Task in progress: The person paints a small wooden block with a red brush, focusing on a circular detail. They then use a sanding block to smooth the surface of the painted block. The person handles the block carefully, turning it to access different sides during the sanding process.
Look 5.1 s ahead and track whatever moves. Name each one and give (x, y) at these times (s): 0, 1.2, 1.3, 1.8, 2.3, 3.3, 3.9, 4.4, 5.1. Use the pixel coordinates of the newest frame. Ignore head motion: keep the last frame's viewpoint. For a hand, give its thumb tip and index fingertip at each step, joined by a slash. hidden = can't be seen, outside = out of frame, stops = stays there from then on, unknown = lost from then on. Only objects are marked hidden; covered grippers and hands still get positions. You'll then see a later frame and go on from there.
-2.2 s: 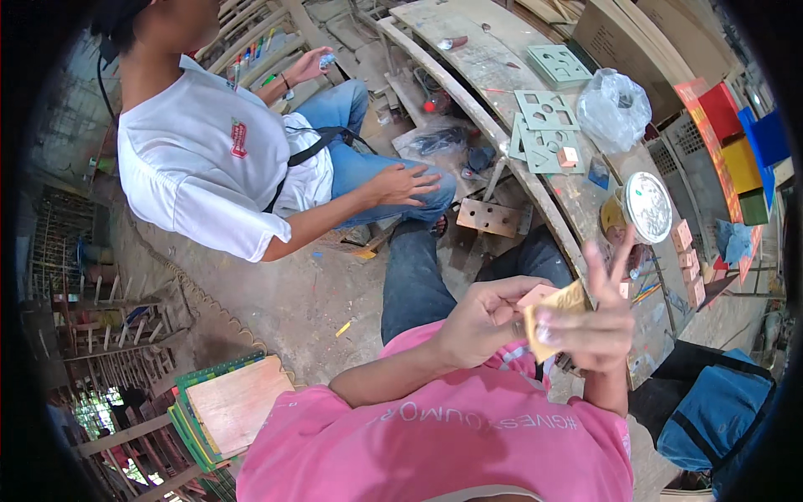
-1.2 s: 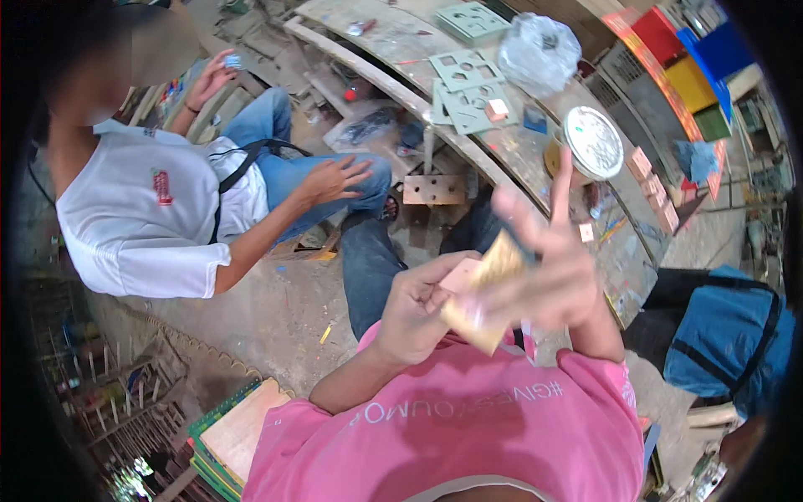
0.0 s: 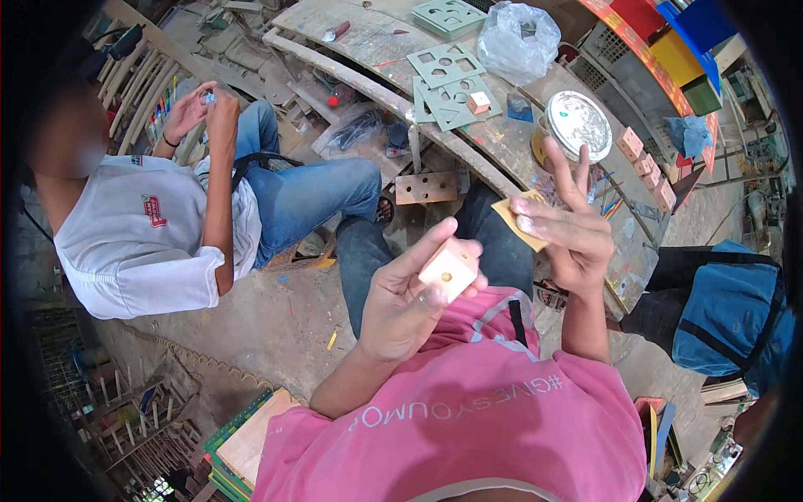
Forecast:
small wooden cube with holes: (449, 269) (459, 282) (454, 284) (465, 284) (469, 265) (475, 271) (476, 286) (477, 281) (471, 261)
yellow sandpaper piece: (526, 220) (516, 278) (472, 316) (529, 274) (542, 232) (512, 218) (539, 231) (534, 203) (531, 272)
left hand: (444, 294)/(449, 221) (457, 306)/(464, 245) (459, 312)/(465, 248) (465, 316)/(466, 250) (468, 290)/(465, 221) (467, 294)/(469, 235) (468, 300)/(470, 238) (469, 297)/(471, 221) (466, 280)/(468, 216)
right hand: (536, 225)/(517, 219) (521, 276)/(496, 277) (498, 288)/(474, 290) (541, 239)/(515, 242) (553, 240)/(530, 242) (535, 239)/(504, 249) (544, 227)/(519, 231) (539, 226)/(516, 230) (549, 267)/(517, 272)

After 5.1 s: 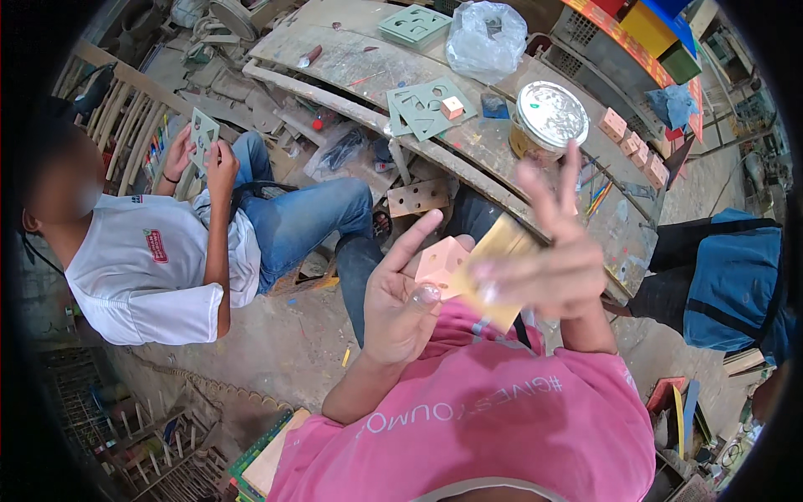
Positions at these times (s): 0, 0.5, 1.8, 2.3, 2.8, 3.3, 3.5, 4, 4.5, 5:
small wooden cube with holes: (443, 267) (454, 282) (446, 276) (445, 280) (439, 278) (432, 277) (430, 276) (428, 282) (426, 258) (435, 256)
yellow sandpaper piece: (499, 271) (508, 227) (462, 305) (480, 291) (471, 261) (466, 264) (470, 283) (507, 229) (468, 268) (470, 279)
left hand: (437, 286)/(438, 224) (439, 295)/(439, 238) (454, 299)/(454, 250) (445, 302)/(450, 247) (451, 306)/(449, 249) (449, 301)/(413, 221) (441, 298)/(414, 233) (431, 287)/(417, 254) (448, 280)/(407, 236) (432, 284)/(424, 226)
right hand: (518, 265)/(484, 273) (510, 217)/(480, 227) (501, 289)/(472, 318) (511, 275)/(481, 298) (505, 263)/(465, 286) (506, 238)/(475, 246) (502, 236)/(480, 240) (527, 236)/(493, 246) (505, 270)/(473, 267) (513, 257)/(478, 261)

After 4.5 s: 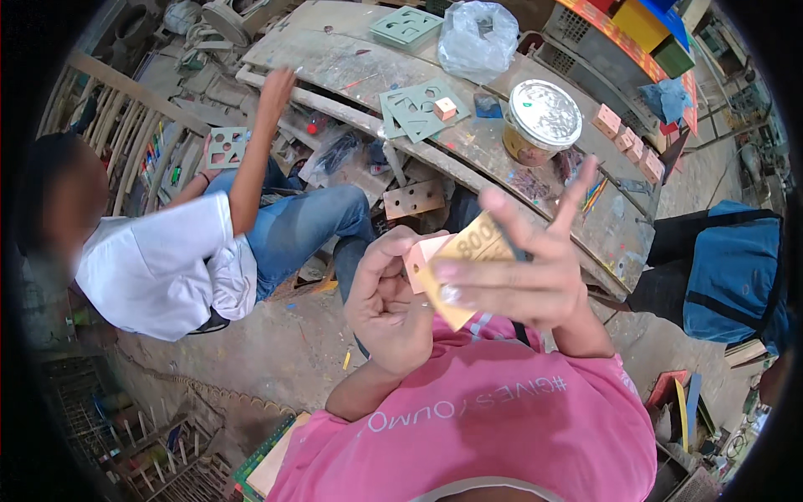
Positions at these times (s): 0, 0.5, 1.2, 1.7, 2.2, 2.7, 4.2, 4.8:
small wooden cube with holes: (424, 261) (434, 259) (456, 286) (473, 305) (463, 298) (453, 304) (448, 295) (450, 289)
yellow sandpaper piece: (467, 270) (468, 281) (519, 237) (543, 226) (523, 223) (532, 182) (497, 189) (480, 310)
left hand: (446, 283)/(405, 239) (431, 287)/(422, 229) (448, 304)/(439, 249) (464, 315)/(460, 265) (453, 305)/(419, 250) (447, 322)/(434, 250) (445, 308)/(445, 243) (433, 303)/(478, 262)
right hand: (503, 272)/(471, 270) (511, 258)/(477, 263) (525, 226)/(499, 232) (533, 222)/(506, 236) (533, 226)/(499, 233) (537, 212)/(525, 208) (525, 217)/(490, 218) (472, 257)/(466, 281)

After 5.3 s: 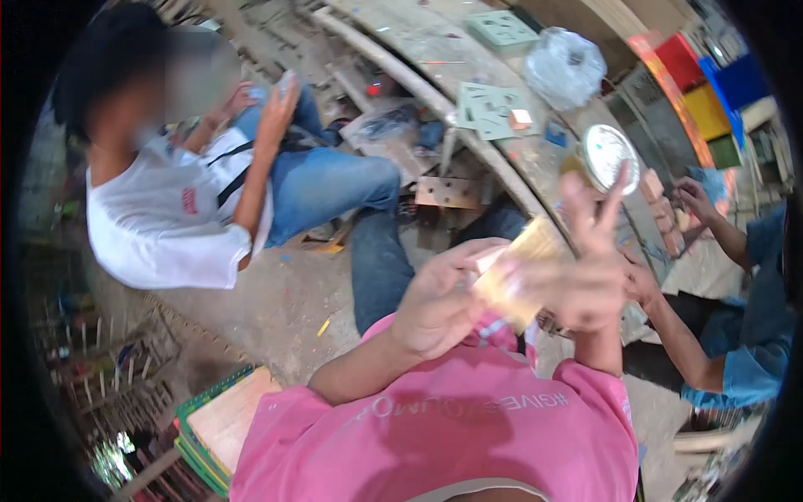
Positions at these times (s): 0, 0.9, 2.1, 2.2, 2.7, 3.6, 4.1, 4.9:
small wooden cube with holes: (491, 262) (497, 276) (504, 309) (493, 288) (495, 289) (503, 286) (498, 291) (492, 262)
yellow sandpaper piece: (522, 272) (551, 240) (559, 266) (524, 304) (588, 257) (567, 265) (565, 264) (569, 277)
left hand: (477, 285)/(508, 246) (475, 279)/(503, 249) (478, 289)/(521, 269) (480, 299)/(521, 273) (470, 300)/(503, 252) (485, 307)/(500, 255) (487, 310)/(496, 252) (477, 268)/(498, 218)
right hand: (533, 293)/(513, 281) (549, 241)/(534, 232) (569, 254)/(573, 224) (557, 262)/(546, 241) (599, 259)/(574, 262) (575, 242)/(560, 243) (578, 251)/(548, 254) (587, 285)/(562, 280)

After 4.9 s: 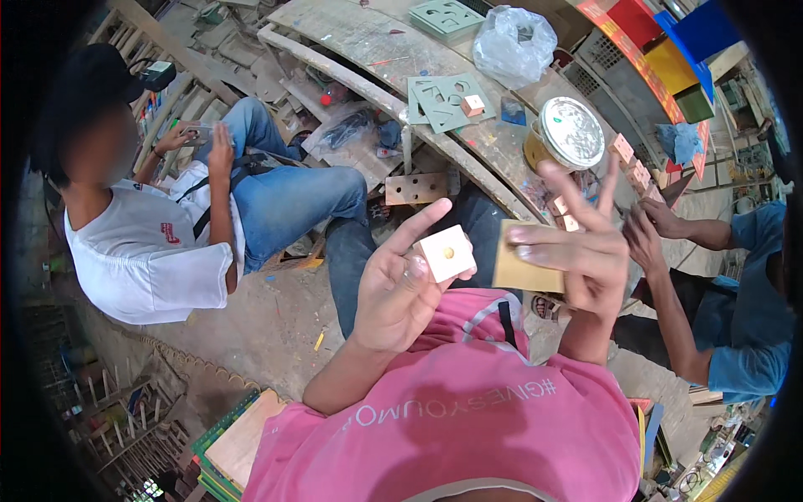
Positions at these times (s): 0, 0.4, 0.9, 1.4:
small wooden cube with holes: (445, 254) (462, 253) (471, 277) (469, 259)
yellow sandpaper piece: (528, 256) (543, 264) (527, 215) (471, 318)
left hand: (428, 263)/(447, 207) (437, 257)/(465, 216) (453, 284)/(466, 210) (452, 277)/(460, 230)
right hand: (549, 262)/(521, 261) (549, 264)/(519, 258) (533, 234)/(513, 227) (506, 257)/(491, 253)

